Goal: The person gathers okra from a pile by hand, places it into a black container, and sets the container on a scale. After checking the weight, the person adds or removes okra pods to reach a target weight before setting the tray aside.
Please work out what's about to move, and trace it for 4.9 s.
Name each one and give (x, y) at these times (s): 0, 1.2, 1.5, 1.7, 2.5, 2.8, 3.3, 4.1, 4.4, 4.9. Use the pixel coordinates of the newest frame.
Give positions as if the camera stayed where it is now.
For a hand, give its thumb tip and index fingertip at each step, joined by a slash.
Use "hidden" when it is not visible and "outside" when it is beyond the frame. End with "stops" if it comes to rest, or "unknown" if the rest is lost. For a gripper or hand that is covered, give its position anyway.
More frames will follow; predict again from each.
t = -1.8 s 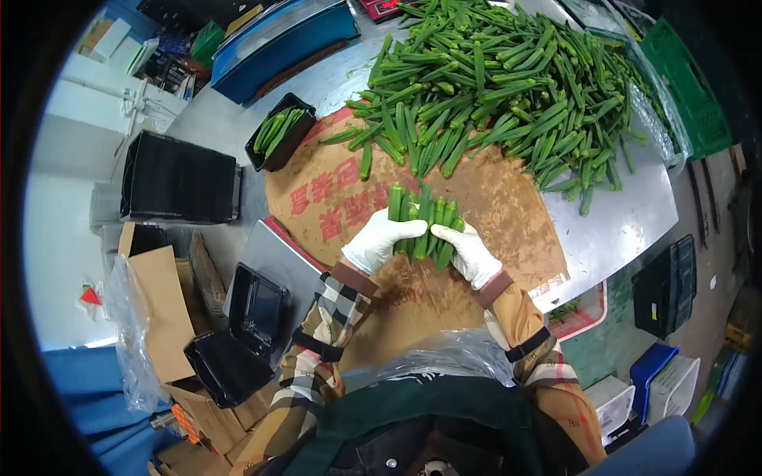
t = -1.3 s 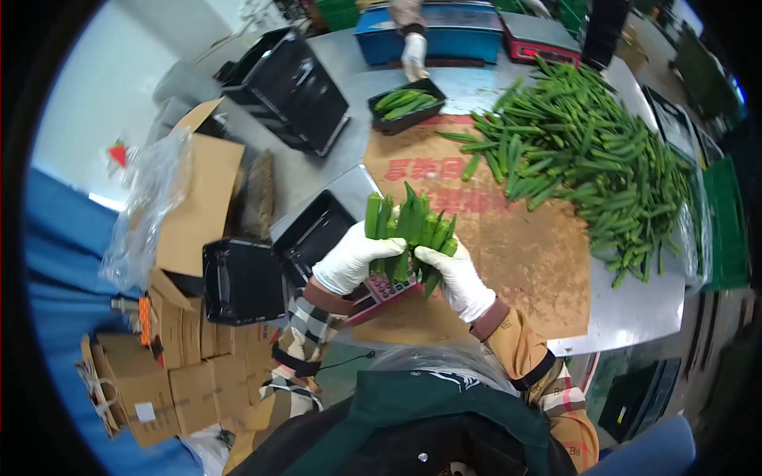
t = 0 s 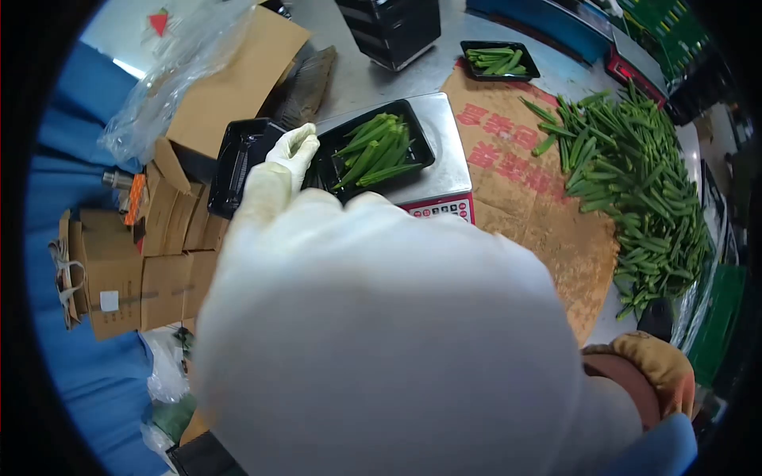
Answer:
black plastic tray: (371, 149) (371, 149) (378, 148) (436, 104) (502, 58) stops
black plastic tray: (246, 164) (246, 164) (246, 164) (246, 164) (246, 164) (262, 171) (298, 116) (364, 142) stops
bunch of green okra: (376, 150) (376, 150) (381, 146) (441, 101) (503, 55) stops
green okra pod: hidden (506, 293) (516, 298) (504, 299) (512, 295) (502, 297) (539, 297) (644, 318) (650, 298) hidden
loose batch of okra: hidden hidden hidden hidden hidden hidden hidden (659, 273) (653, 271) (633, 262)
left hand: (317, 141)/(311, 130) (387, 200)/(379, 176) (344, 173)/(341, 170) (393, 121)/(394, 122) (401, 50)/(382, 33) (259, 150)/(261, 169) (317, 131)/(314, 127) (663, 242)/(663, 228) (659, 256)/(657, 236) (642, 247)/(638, 237)
right hand: (361, 299)/(302, 224) (480, 282)/(472, 274) (495, 286)/(490, 278) (485, 289)/(483, 280) (494, 286)/(493, 276) (482, 292)/(483, 280) (523, 292)/(517, 290) (646, 306)/(643, 308) (655, 287)/(652, 292) (643, 258)/(641, 260)

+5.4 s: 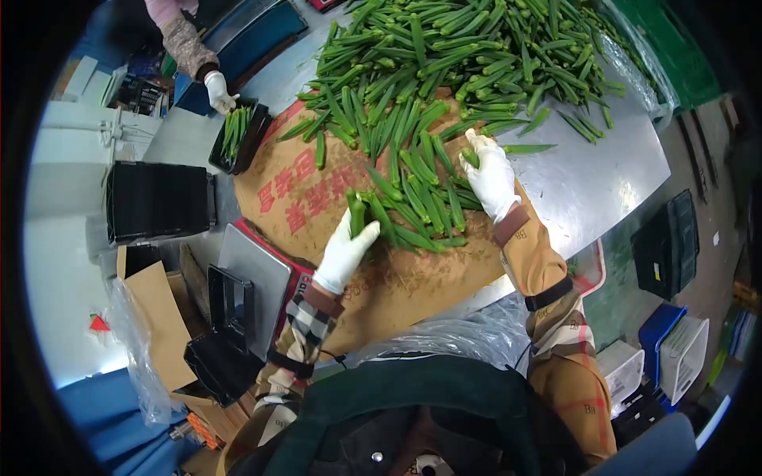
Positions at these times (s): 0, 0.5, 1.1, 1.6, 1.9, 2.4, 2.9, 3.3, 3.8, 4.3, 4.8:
bunch of green okra: hidden hidden hidden hidden hidden hidden hidden (407, 267) (419, 275) (413, 263) (387, 226)
loose batch of okra: (419, 200) (403, 237) (429, 208) stops
left hand: (378, 225)/(360, 198) (393, 311)/(370, 279) (365, 308)/(363, 291) (367, 304)/(365, 290) (349, 298)/(350, 276) (325, 318)/(331, 287) (273, 298)/(284, 268) (386, 274)/(387, 257) (404, 304)/(399, 291) (404, 307)/(399, 276) (367, 247)/(346, 236)
right hand: (453, 161)/(459, 131) (428, 275)/(400, 248) (410, 306)/(393, 293) (409, 234)/(408, 225) (383, 291)/(378, 269) (362, 324)/(361, 307) (481, 274)/(490, 256) (458, 263)/(447, 246) (441, 271)/(449, 249) (418, 262)/(426, 240) (420, 238)/(424, 218)

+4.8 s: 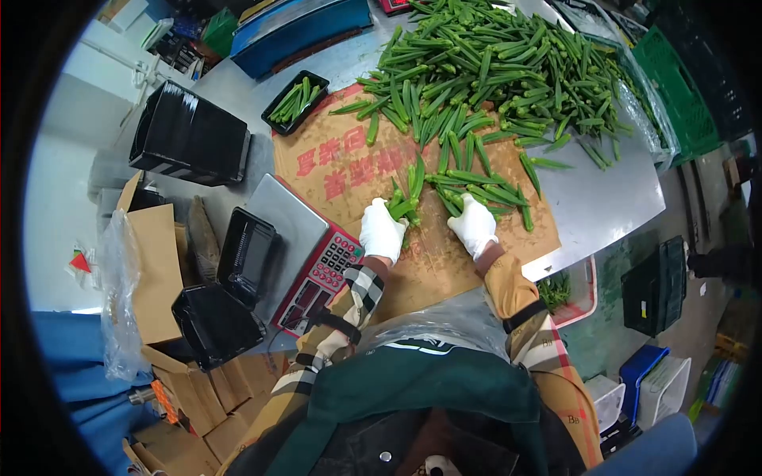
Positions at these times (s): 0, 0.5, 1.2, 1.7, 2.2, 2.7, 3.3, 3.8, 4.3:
black plastic tray: (248, 255) (248, 255) (248, 255) (248, 255) (248, 255) (256, 180) (290, 117) stops
black plastic tray: (218, 325) (218, 325) (218, 325) (218, 325) (218, 325) (218, 325) (218, 325) (218, 323) (163, 289)
bunch of green okra: (424, 207) (419, 233) (240, 254) (234, 261) (234, 261) (248, 185) (289, 115) stops
left hand: (406, 219)/(388, 206) (416, 239)/(407, 217) (201, 236)/(213, 228) (190, 302)/(195, 291) (215, 314)/(218, 309) (230, 220)/(233, 220) (291, 131)/(282, 124) (204, 322)/(208, 327) (196, 305)/(192, 303)
right hand: (456, 220)/(461, 203) (420, 246)/(416, 228) (248, 255)/(261, 237) (424, 214)/(416, 183) (427, 212)/(428, 195) (428, 223)/(433, 205) (460, 225)/(460, 214) (471, 207)/(471, 211) (408, 190)/(416, 188)

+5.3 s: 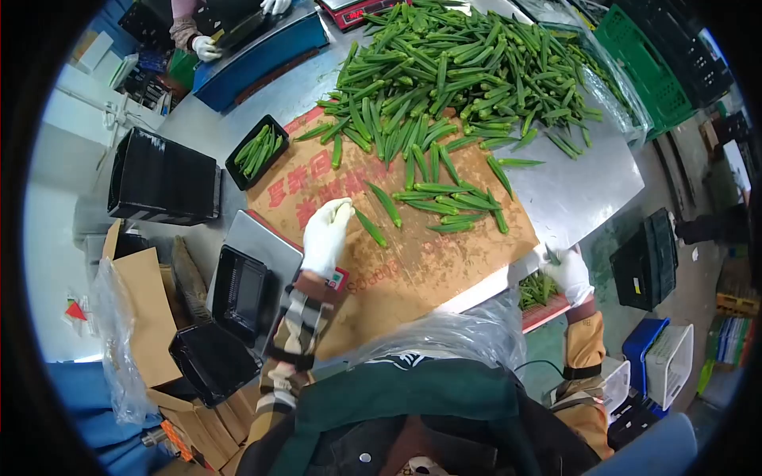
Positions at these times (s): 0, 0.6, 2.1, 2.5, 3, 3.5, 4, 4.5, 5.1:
bunch of green okra: hidden (372, 193) (429, 164) (424, 175) (425, 168) (446, 185) (453, 203) (350, 254) (226, 297)
left hand: (345, 211)/(346, 202) (382, 199)/(374, 202) (430, 180)/(427, 170) (439, 194)/(437, 182) (421, 177)/(411, 169) (434, 168)/(444, 163) (442, 195)/(442, 183) (345, 250)/(346, 224) (191, 283)/(200, 272)
right hand: (531, 263)/(536, 257) (494, 228)/(497, 217) (512, 191)/(503, 181) (504, 177)/(508, 166) (509, 171)/(514, 154) (463, 215)/(469, 182) (466, 205)/(465, 192) (351, 255)/(351, 227) (266, 276)/(272, 270)

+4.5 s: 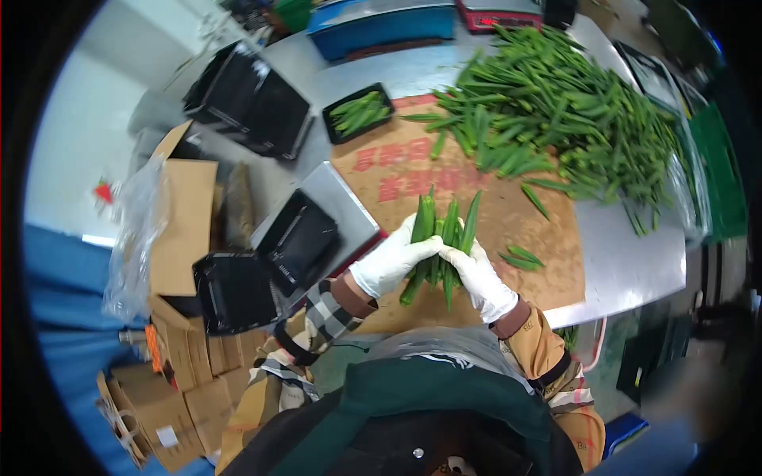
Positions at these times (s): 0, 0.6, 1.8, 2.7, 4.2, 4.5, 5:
black plastic tray: (298, 242) (298, 242) (298, 242) (351, 100) stops
black plastic tray: (235, 292) (235, 292) (235, 292) (235, 292) (313, 231) (302, 227) (302, 227)
bunch of green okra: (438, 246) (285, 239) (270, 248) (349, 99) (354, 97) stops
green okra pod: hidden (368, 214) (435, 277) (468, 260) (519, 259) (554, 223) (534, 249)
small handful of okra: (522, 258) (522, 258) (522, 258) (522, 258) (518, 258) (554, 229) (534, 255)
left hand: (441, 241)/(444, 217) (255, 211)/(266, 205) (293, 278)/(281, 268) (338, 125)/(341, 122) (340, 247)/(331, 226) (498, 162)/(496, 152) (545, 153)/(537, 147)
right hand: (438, 247)/(443, 221) (343, 235)/(345, 231) (431, 295)/(424, 296) (464, 275)/(453, 270) (520, 270)/(528, 251) (550, 220)/(548, 216) (530, 246)/(526, 237)

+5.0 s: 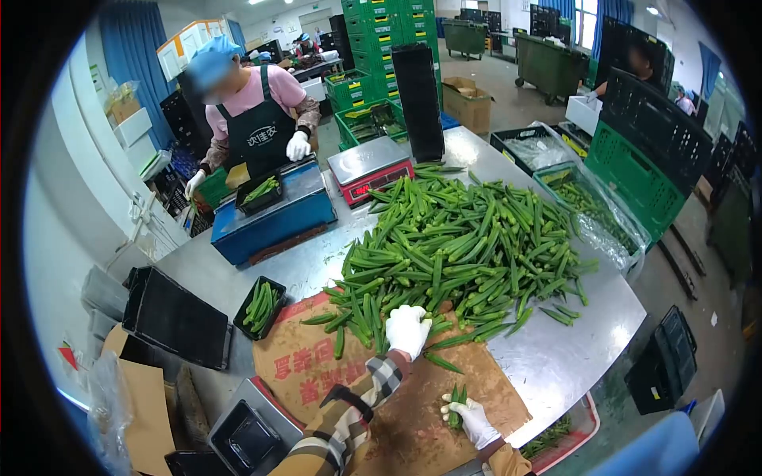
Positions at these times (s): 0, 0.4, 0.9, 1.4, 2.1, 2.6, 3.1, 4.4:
green okra pod: (425, 317) (563, 403) hidden hidden hidden hidden hidden hidden
loose batch of okra: hidden hidden (462, 279) (453, 317) (422, 398) (415, 407) (414, 410) (419, 423)
left hand: (432, 322)/(424, 318) (536, 355)/(534, 329) (444, 245)/(425, 223) (455, 310)/(439, 275) (402, 442)/(407, 410) (397, 437)/(391, 401) (409, 449)/(403, 418) (366, 433)/(364, 429)
right hand: (450, 405)/(444, 397) (454, 395)/(451, 388) (497, 292)/(506, 279) (461, 315)/(478, 293) (449, 412)/(446, 378) (445, 414)/(436, 388) (440, 417)/(424, 396) (437, 453)/(444, 440)

